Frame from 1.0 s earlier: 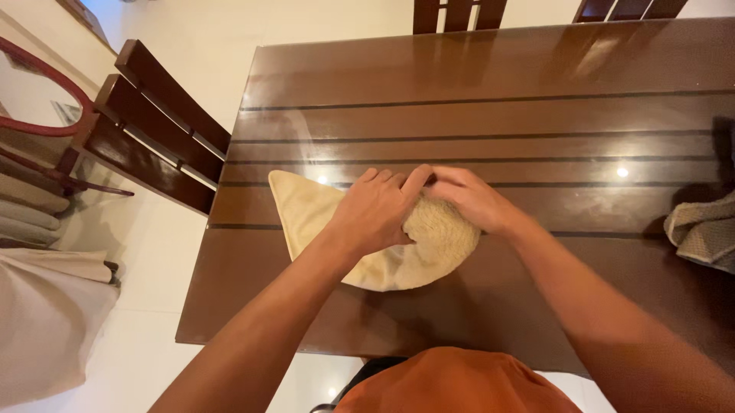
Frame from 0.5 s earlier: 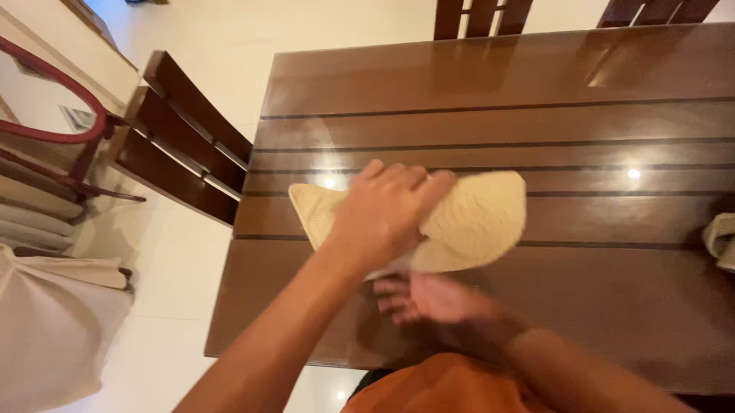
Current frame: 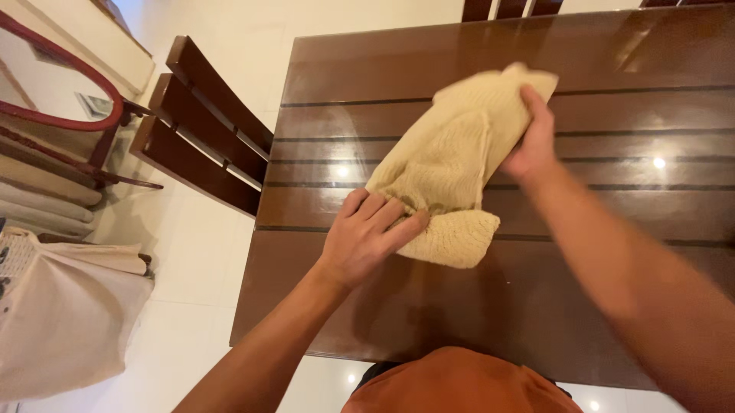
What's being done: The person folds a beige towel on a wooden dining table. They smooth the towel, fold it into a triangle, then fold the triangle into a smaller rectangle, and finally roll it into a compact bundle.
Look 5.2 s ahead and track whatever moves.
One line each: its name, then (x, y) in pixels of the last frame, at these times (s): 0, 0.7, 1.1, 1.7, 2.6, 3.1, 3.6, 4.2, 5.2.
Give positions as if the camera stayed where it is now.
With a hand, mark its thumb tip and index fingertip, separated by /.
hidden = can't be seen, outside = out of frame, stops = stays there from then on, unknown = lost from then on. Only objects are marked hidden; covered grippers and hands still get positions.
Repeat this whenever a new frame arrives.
beige towel: (454, 166) (449, 173) (450, 179) (457, 186) (453, 184) (458, 184) (452, 190) (447, 190) (456, 183)
left hand: (403, 226)/(424, 213) (389, 248)/(406, 236) (402, 264)/(417, 254) (406, 271)/(417, 262) (397, 281)/(413, 265) (405, 219)/(399, 208) (409, 182)/(399, 180) (395, 181)/(392, 169) (423, 265)/(424, 253)
right hand: (528, 80)/(490, 75) (514, 146)/(512, 155) (522, 131)/(508, 138) (478, 110)/(519, 99) (490, 151)/(498, 135) (410, 295)/(417, 250) (418, 295)/(411, 260) (415, 295)/(413, 264) (432, 271)/(432, 261)

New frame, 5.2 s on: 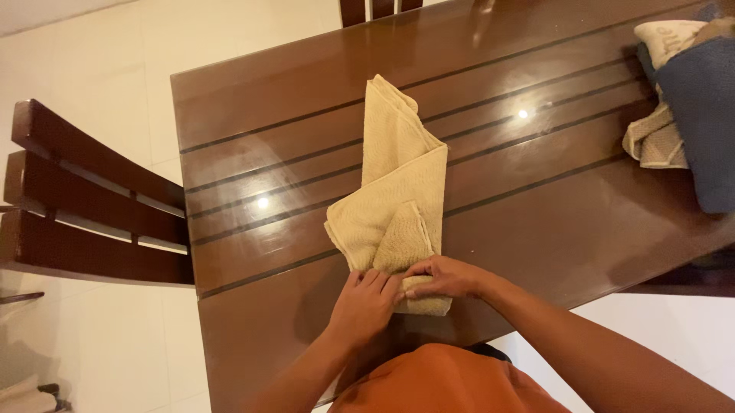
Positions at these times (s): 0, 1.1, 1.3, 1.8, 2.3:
beige towel: (396, 201) (394, 190) (395, 187) (391, 189) (395, 185)
left hand: (400, 296)/(396, 283) (389, 307)/(389, 262) (388, 295)/(393, 260) (398, 276)/(392, 247) (390, 282)/(393, 229)
right hand: (410, 297)/(402, 284) (411, 292)/(404, 263) (409, 290)/(405, 256) (417, 287)/(401, 242) (413, 275)/(408, 228)

